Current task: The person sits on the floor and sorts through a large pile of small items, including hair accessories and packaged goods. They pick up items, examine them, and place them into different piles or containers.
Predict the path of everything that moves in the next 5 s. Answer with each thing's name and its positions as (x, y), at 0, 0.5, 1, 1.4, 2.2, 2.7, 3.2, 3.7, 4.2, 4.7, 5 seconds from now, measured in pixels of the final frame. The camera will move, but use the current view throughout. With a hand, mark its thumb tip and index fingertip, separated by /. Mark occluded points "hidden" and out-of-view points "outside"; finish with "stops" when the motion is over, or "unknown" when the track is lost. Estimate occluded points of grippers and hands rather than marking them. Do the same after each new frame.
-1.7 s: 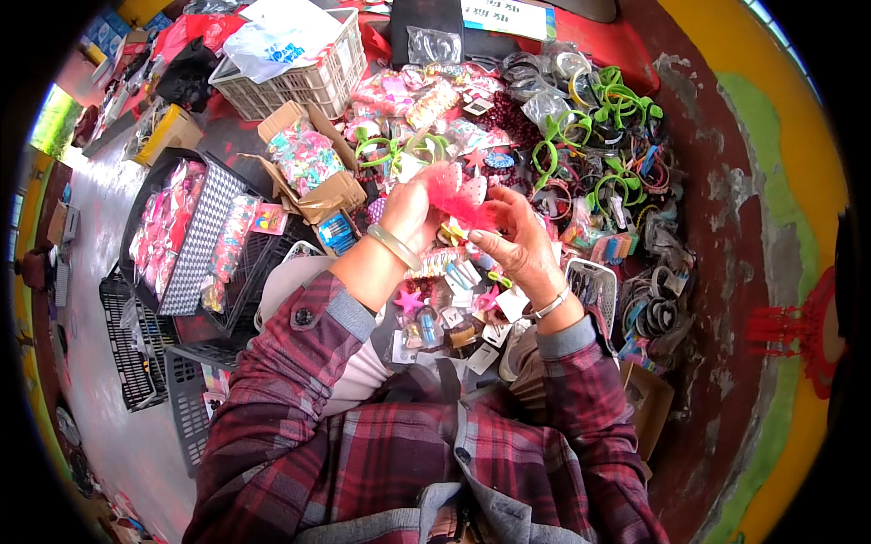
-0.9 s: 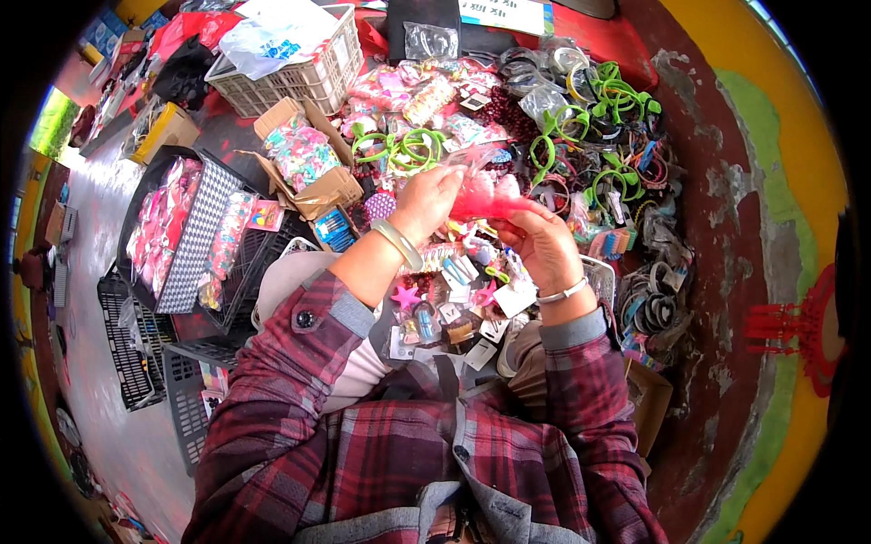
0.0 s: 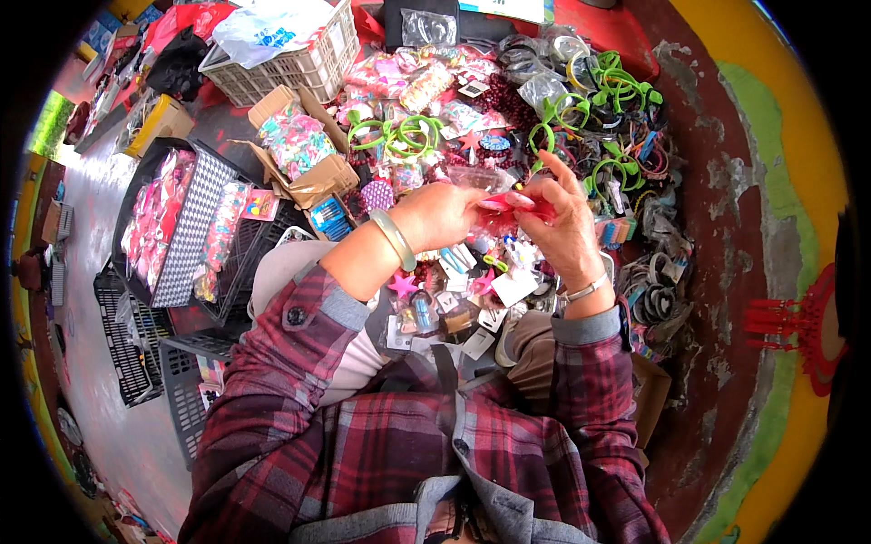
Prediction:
red tulle bow hair clip with pink ears: (512, 205) (520, 197) (512, 199) (522, 182) (511, 218) (497, 235) (488, 244) (488, 242) (494, 239) (511, 190) (531, 183)
small clear plastic bag: (476, 181) (473, 202) (479, 214) (484, 211) (496, 218) (493, 235) (485, 246) (484, 245) (487, 243) (499, 193) (519, 183)
left hand: (478, 209)/(491, 204) (485, 209)/(480, 205) (497, 235)/(514, 214) (497, 202)/(507, 200) (501, 189)/(525, 192) (508, 208)/(529, 199) (514, 208)/(532, 207) (514, 196)/(532, 201) (511, 191)/(526, 197) (478, 143)/(515, 150) (506, 166)/(524, 164)
right hand: (526, 205)/(526, 188) (535, 200)/(537, 193) (531, 198)/(531, 199) (543, 199)/(537, 179) (538, 231)/(532, 213) (530, 244)/(523, 229) (513, 247)/(508, 232) (517, 240)/(514, 231) (533, 211)/(528, 208) (515, 206)/(501, 186) (537, 186)/(528, 174)

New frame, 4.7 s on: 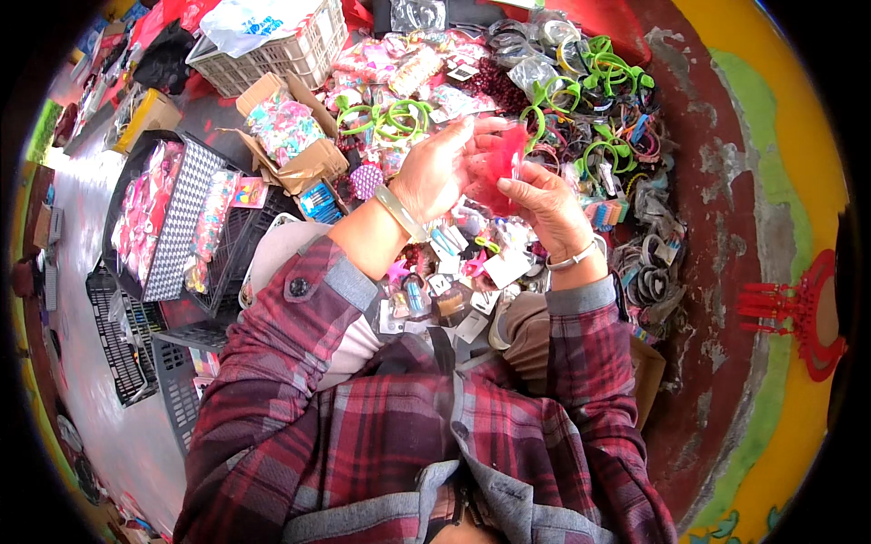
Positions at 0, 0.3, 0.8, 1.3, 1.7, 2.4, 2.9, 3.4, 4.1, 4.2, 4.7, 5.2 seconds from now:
red tulle bow hair clip with pink ears: (502, 166) (523, 159) (522, 166) (512, 178) (497, 183) (494, 166) (496, 171) (492, 178) (517, 171) (517, 171) (491, 184) (487, 179)
small clear plastic bag: (490, 169) (510, 159) (513, 157) (510, 174) (498, 179) (492, 159) (495, 164) (492, 171) (518, 160) (518, 160) (492, 180) (487, 179)
left hand: (469, 119)/(506, 126) (497, 141)/(515, 141) (510, 190)/(522, 164) (516, 190)/(516, 167) (509, 192)/(507, 166) (505, 177)/(499, 154) (484, 144)/(496, 141) (477, 134)/(500, 146) (517, 214)/(527, 200) (518, 218)/(529, 203) (502, 165)/(506, 150) (489, 146)/(503, 148)
right hand: (507, 181)/(492, 162) (529, 162)/(520, 150) (544, 160)/(543, 154) (530, 167)/(524, 154) (529, 166)/(522, 158) (520, 168)/(518, 167) (530, 172)/(530, 171) (524, 170)/(523, 168) (547, 156)/(550, 160) (549, 157)/(551, 160) (519, 166)/(523, 169) (523, 165)/(524, 164)

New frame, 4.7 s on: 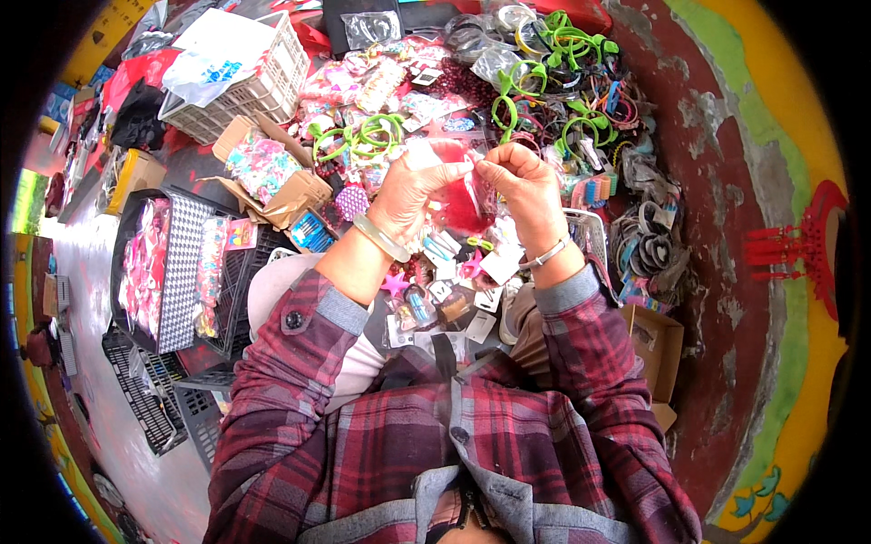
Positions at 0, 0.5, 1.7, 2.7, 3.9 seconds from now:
red tulle bow hair clip with pink ears: (457, 188) (452, 184) (464, 213) (468, 199) (450, 188)
small clear plastic bag: (457, 184) (452, 184) (462, 213) (466, 199) (448, 188)
left hand: (463, 166)/(466, 150) (447, 150)/(463, 148) (460, 177)/(479, 173) (459, 175)/(477, 166) (426, 148)/(451, 146)
right hand: (481, 164)/(486, 165) (484, 162)/(485, 161) (476, 175)/(471, 165) (525, 144)/(523, 142) (491, 192)/(482, 166)

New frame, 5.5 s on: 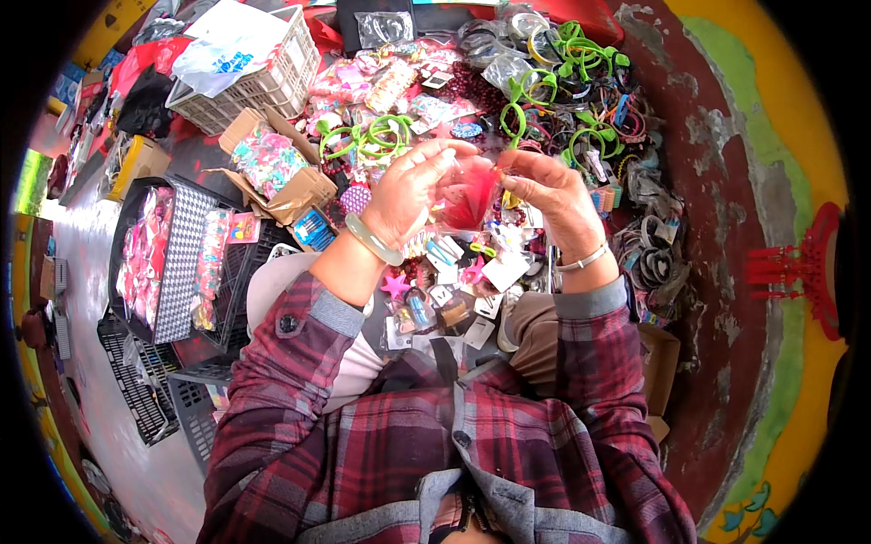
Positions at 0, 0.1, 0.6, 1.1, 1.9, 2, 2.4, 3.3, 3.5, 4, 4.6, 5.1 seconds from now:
red tulle bow hair clip with pink ears: (468, 192) (471, 197) (470, 199) (485, 193) (487, 206) (487, 206) (483, 203) (475, 210) (478, 210) (479, 217) (475, 212) (493, 208)
small clear plastic bag: (464, 192) (467, 197) (468, 197) (481, 191) (482, 201) (482, 201) (479, 201) (475, 206) (477, 208) (479, 212) (478, 204) (488, 193)
left hand: (445, 149)/(469, 149) (453, 154)/(478, 154) (448, 150)/(472, 149) (466, 167)/(478, 165) (453, 161)/(472, 152) (452, 160)/(471, 152) (444, 159)/(460, 154) (473, 176)/(482, 165) (474, 177)/(482, 173) (465, 161)/(474, 169) (450, 149)/(458, 170) (440, 141)/(449, 163)
right hand: (508, 182)/(504, 158) (506, 179)/(499, 165) (511, 175)/(505, 170) (522, 167)/(517, 163) (522, 168)/(514, 155) (523, 167)/(515, 154) (526, 167)/(519, 163) (496, 181)/(499, 177) (497, 183)/(501, 183) (517, 178)/(526, 187) (572, 148)/(549, 175) (537, 157)/(525, 162)

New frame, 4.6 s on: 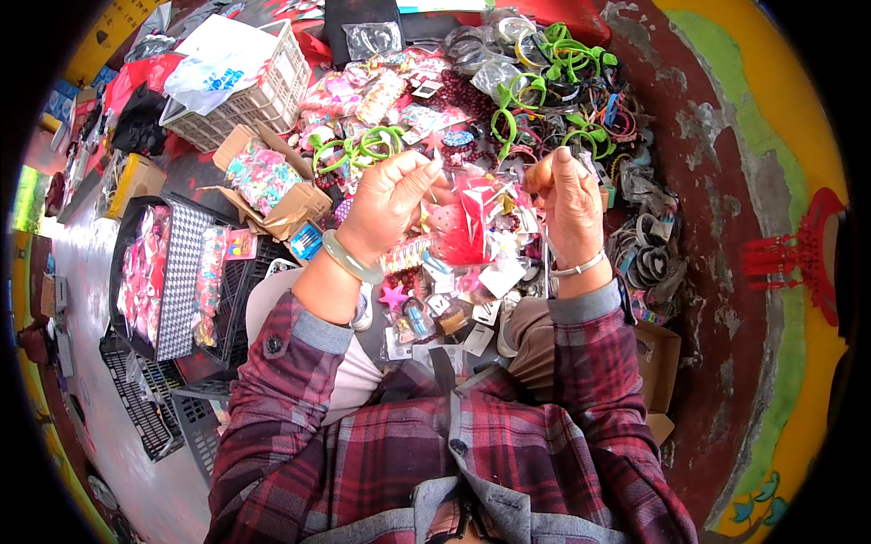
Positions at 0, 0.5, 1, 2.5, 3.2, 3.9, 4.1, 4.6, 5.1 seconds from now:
red tulle bow hair clip with pink ears: (463, 223) (481, 218) (483, 179) (471, 213) (293, 189) (156, 281) (158, 279) (158, 286) hidden
small clear plastic bag: (465, 215) (475, 203) (484, 170) (467, 211) (291, 191) (153, 279) (155, 277) (155, 284) hidden
thin clear adhesive backing strip: hidden hidden hidden (481, 181) (494, 174) (447, 189) (446, 188) (436, 186) (455, 186)
left hand: (435, 162)/(444, 182) (425, 154)/(435, 175) (506, 251)/(515, 234) (467, 196)/(464, 190) (268, 178)/(275, 182) (153, 245)/(155, 241) (162, 247)/(164, 243) (175, 223)/(172, 222) (163, 222)/(165, 225)
right hand: (557, 154)/(535, 181) (523, 164)/(511, 169) (538, 156)/(528, 163) (494, 185)/(491, 188) (511, 147)/(499, 167) (461, 170)/(459, 185) (456, 174)/(455, 189) (452, 185)/(454, 201) (454, 197)/(454, 212)

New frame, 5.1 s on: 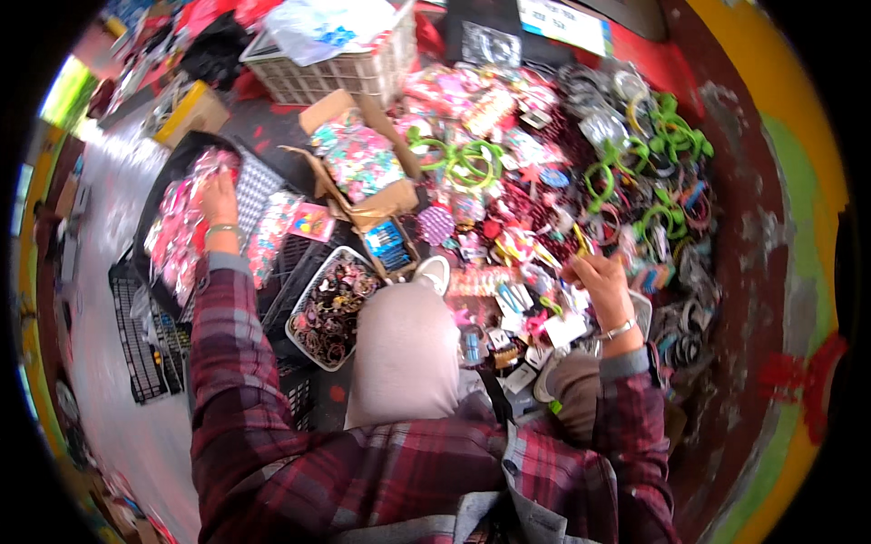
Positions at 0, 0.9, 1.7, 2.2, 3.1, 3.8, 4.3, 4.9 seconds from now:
thin clear adhesive backing strip: (577, 248) hidden (642, 445) hidden hidden hidden hidden hidden
left hand: (223, 171)/(222, 175) (554, 362)/(545, 353) (515, 341)/(513, 323) (498, 338)/(492, 322) (506, 346)/(497, 335) (476, 322)/(471, 317) (519, 279)/(518, 270) (560, 278)/(557, 273)
right hand: (574, 259)/(567, 271) (712, 419)/(700, 428) (636, 455)/(635, 453) (625, 420)/(630, 428) (661, 414)/(652, 418) (704, 331)/(683, 349) (718, 332)/(708, 344) (706, 333)/(699, 347)

